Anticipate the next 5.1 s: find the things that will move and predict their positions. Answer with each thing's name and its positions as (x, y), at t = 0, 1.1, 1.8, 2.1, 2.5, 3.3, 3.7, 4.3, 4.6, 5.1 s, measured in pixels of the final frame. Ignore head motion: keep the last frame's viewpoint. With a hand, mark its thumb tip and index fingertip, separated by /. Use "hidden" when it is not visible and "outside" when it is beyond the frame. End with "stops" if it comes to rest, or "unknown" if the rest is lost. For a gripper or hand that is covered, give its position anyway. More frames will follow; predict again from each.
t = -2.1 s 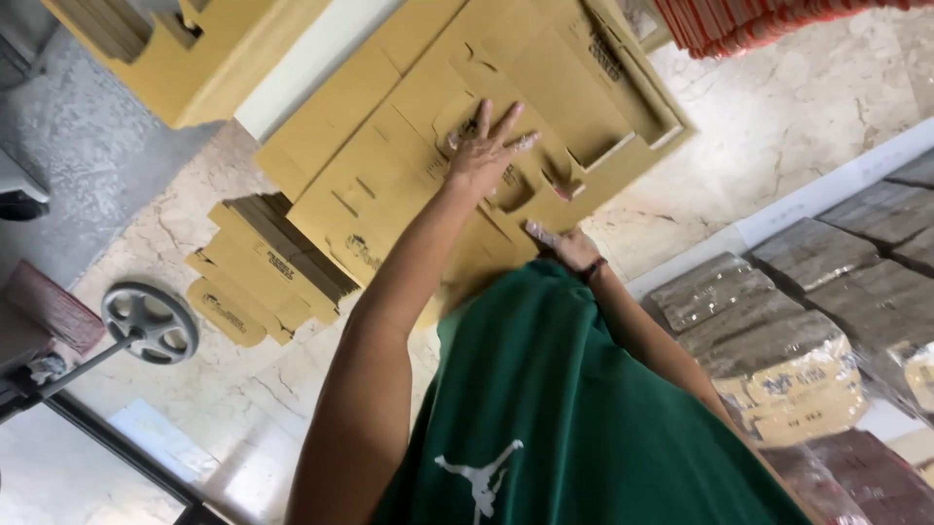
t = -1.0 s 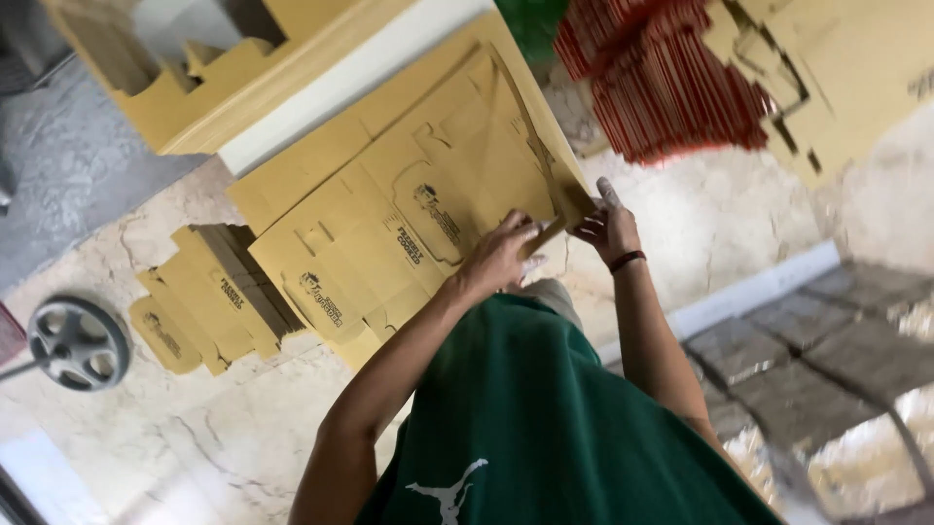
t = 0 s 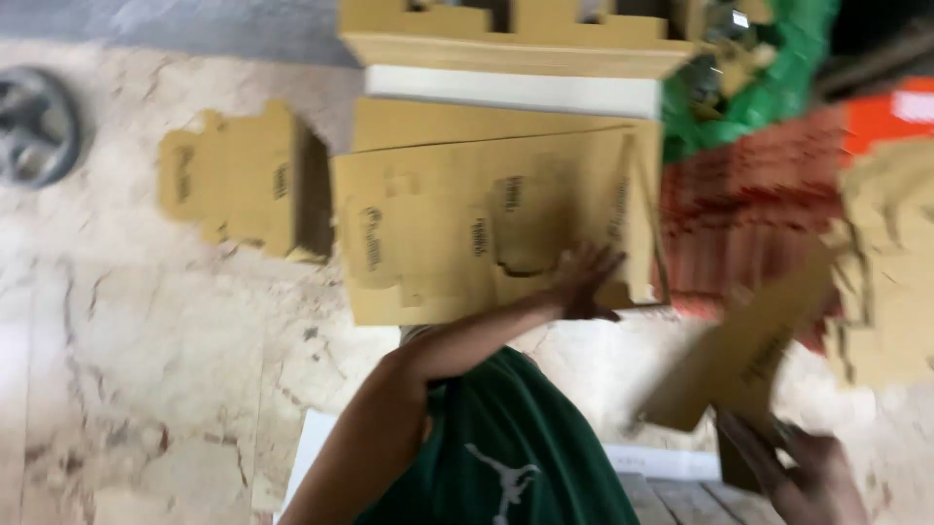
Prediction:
die-cut cardboard sheet frame: (493, 226) (483, 211) (483, 211) (483, 211) (483, 211) (502, 223) (513, 218) stops
printed cardboard box blank: (737, 357) (259, 176) (240, 173) (273, 188) (242, 160) stops
printed cardboard box blank: (423, 236) (423, 236) (423, 236) (423, 236) (423, 236) (430, 218) (440, 224) (440, 229) (448, 228) (440, 228)
left hand: (620, 314)/(624, 255) (158, 157)/(117, 132) (125, 176)/(107, 193) (238, 212)/(247, 215) (261, 253)/(275, 248) (347, 289)/(336, 268) (397, 262)/(354, 232) (493, 272)/(471, 213) (494, 282)/(481, 221) (476, 277)/(477, 222)
right hand: (717, 418)/(709, 396) (254, 213)/(299, 219) (236, 125)/(251, 103) (240, 129)/(259, 121) (204, 109)/(211, 85) (517, 287)/(509, 284) (510, 283)/(509, 286) (518, 280)/(516, 289) (498, 288)/(495, 303) (498, 300)/(496, 296)

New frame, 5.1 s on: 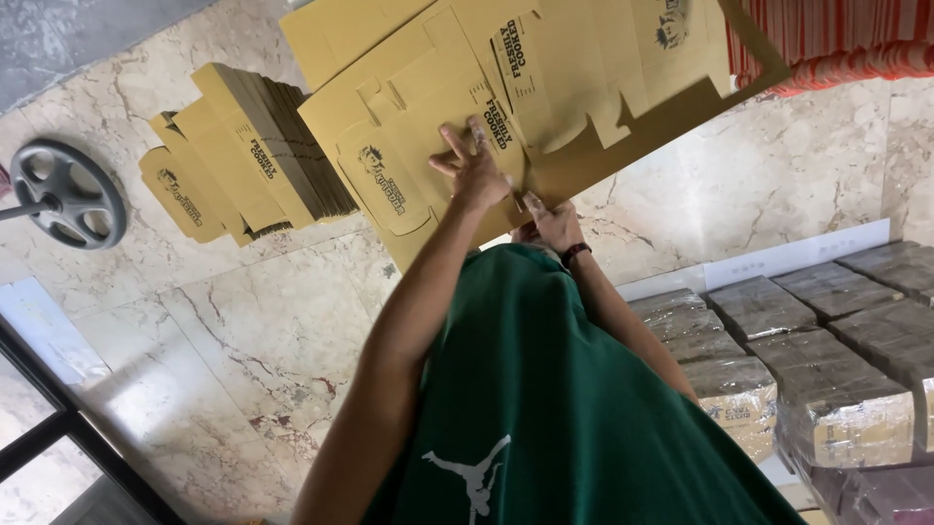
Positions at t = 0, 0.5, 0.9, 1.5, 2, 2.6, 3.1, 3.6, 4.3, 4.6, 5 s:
die-cut cardboard sheet frame: (518, 99) (516, 94) (501, 112) (480, 142) (499, 107) (486, 120) (494, 108) (476, 99) (486, 104) (494, 113) (497, 93)
left hand: (499, 185)/(475, 121) (494, 190)/(479, 127) (437, 195)/(473, 150) (420, 191)/(475, 160) (433, 193)/(462, 169) (400, 201)/(433, 159) (389, 183)/(380, 158) (363, 223)/(365, 230) (379, 228)/(353, 222) (356, 231)/(333, 221) (319, 213)/(298, 200)
right hand: (534, 199)/(531, 194) (508, 200)/(517, 208) (488, 204)/(490, 223) (428, 225)/(436, 214) (450, 222)/(458, 217) (396, 255)/(416, 243) (411, 264)/(427, 259) (682, 99)/(714, 88) (669, 7)/outside outside outside

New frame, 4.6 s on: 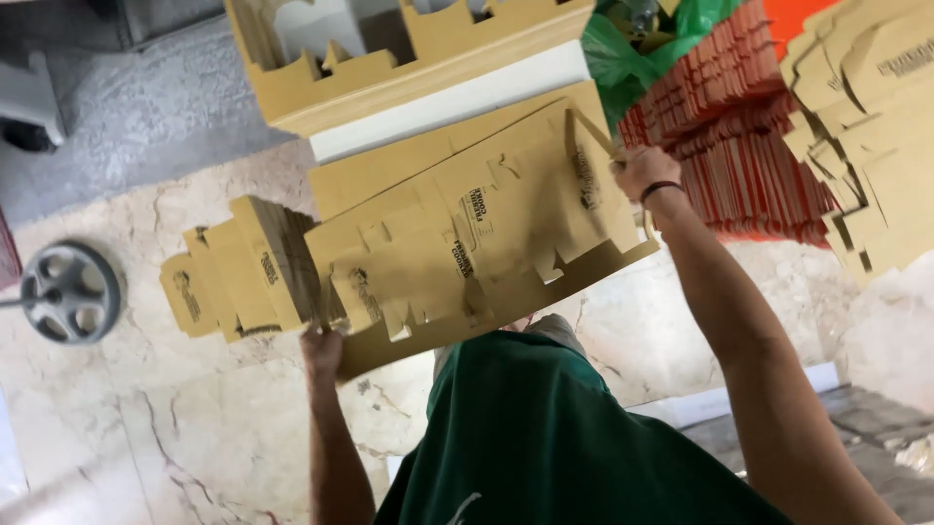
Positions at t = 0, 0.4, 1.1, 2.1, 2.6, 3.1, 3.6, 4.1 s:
die-cut cardboard sheet frame: (474, 245) (482, 225) (487, 194) (430, 2) (416, 23) outside outside outside
left hand: (349, 331)/(330, 322) (323, 309)/(307, 298) (275, 262)/(241, 225) (260, 41)/(231, 34) (319, 117)/(302, 44) (297, 93)/(287, 24) (379, 226)/(339, 201) (384, 211)/(349, 192)
right hand: (609, 162)/(629, 163) (632, 156)/(638, 153) (720, 82)/(716, 87) outside (534, 40)/outside (544, 46)/outside outside outside

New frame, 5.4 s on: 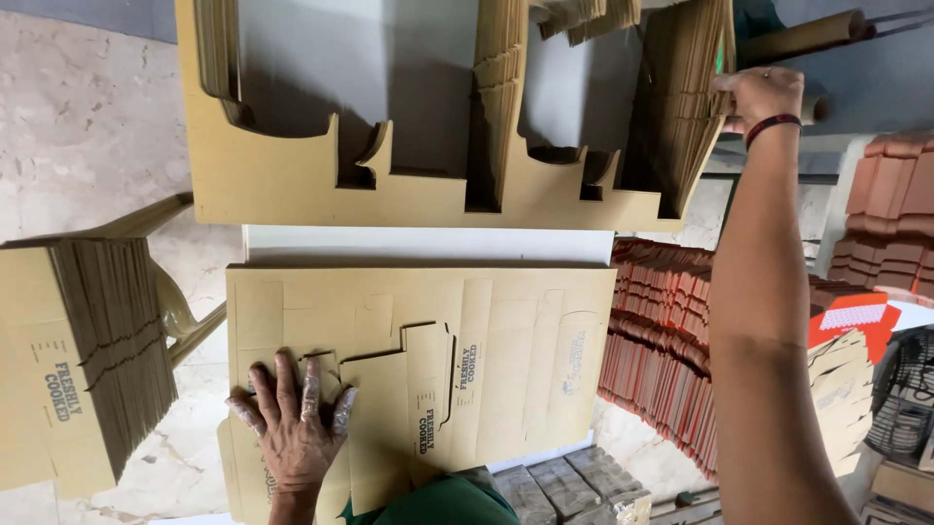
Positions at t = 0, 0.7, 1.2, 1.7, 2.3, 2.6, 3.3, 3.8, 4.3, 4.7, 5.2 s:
die-cut cardboard sheet frame: (504, 88) (543, 234) stops
printed cardboard box blank: (358, 430) (350, 441) (352, 451) (332, 453) outside outside outside stops
left hand: (357, 387)/(312, 360) (313, 413)/(269, 384) (272, 480)/(222, 453) (200, 516)/(188, 473) outside outside outside (261, 492)/(251, 477) (293, 371)/(263, 324) (279, 303)/(273, 254) (272, 295)/(276, 253)

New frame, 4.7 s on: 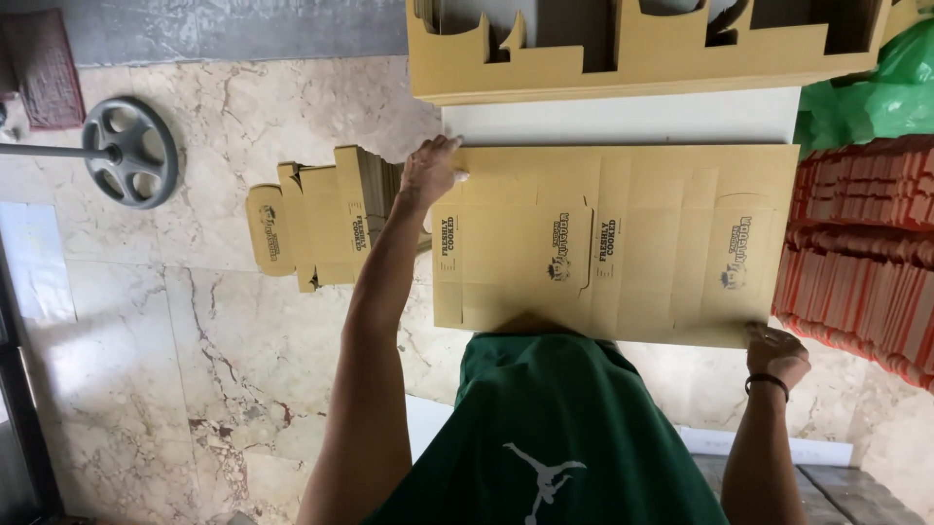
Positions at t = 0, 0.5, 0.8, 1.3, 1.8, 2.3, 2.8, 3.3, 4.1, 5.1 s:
rectangular printed cardboard sheet: (606, 241) (611, 244) (611, 245) (607, 242) (605, 243) (602, 239) (595, 240) (599, 238) (608, 248) (616, 275)
left hand: (463, 170)/(461, 135) (462, 172)/(465, 140) (467, 177)/(464, 145) (454, 167)/(458, 154) (450, 160)/(462, 155) (454, 165)/(462, 164) (462, 165)/(455, 154) (457, 167)/(459, 138) (473, 275)/(445, 228) (492, 225)/(479, 197)
right hand: (751, 323)/(764, 331) (757, 326)/(769, 334) (755, 324)/(767, 335) (756, 326)/(767, 335) (752, 326)/(766, 335) (750, 326)/(757, 339) (756, 335)/(766, 331) (749, 331)/(756, 332) (751, 326)/(760, 327) (490, 404)/(514, 343)

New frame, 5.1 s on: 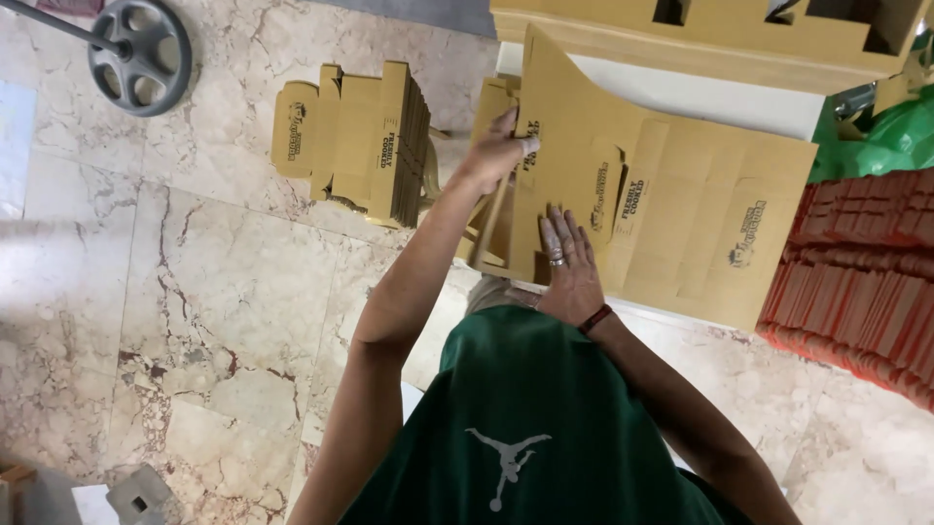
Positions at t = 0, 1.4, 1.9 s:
rectangular printed cardboard sheet: (642, 197) (615, 191) (623, 187)
left hand: (531, 134)/(521, 108) (479, 222)/(477, 216) (478, 205)/(487, 197)
right hand: (503, 288)/(547, 217) (559, 285)/(553, 290) (704, 301)/(676, 291)

